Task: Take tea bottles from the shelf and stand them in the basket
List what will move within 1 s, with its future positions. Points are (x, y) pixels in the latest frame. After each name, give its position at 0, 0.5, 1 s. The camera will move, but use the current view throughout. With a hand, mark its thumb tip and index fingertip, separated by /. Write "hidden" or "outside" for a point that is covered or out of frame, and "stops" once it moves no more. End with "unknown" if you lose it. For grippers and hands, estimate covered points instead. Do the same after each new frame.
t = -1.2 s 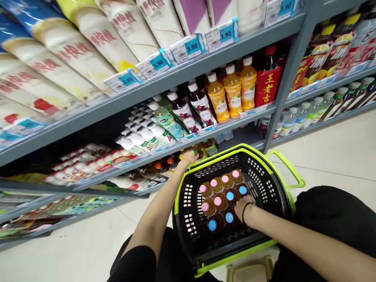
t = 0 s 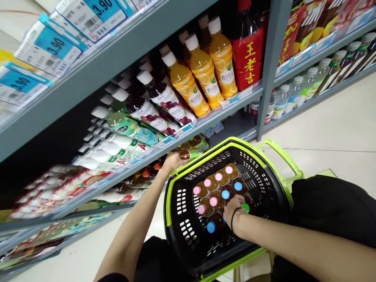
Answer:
green-capped tea bottle with green label: (187, 155) (179, 160) (158, 193)
left hand: (190, 158)/(183, 152) (178, 166)/(170, 157) (151, 215)/(134, 191)
right hand: (232, 216)/(234, 214) (235, 217)/(236, 218) (226, 181)/(226, 181)

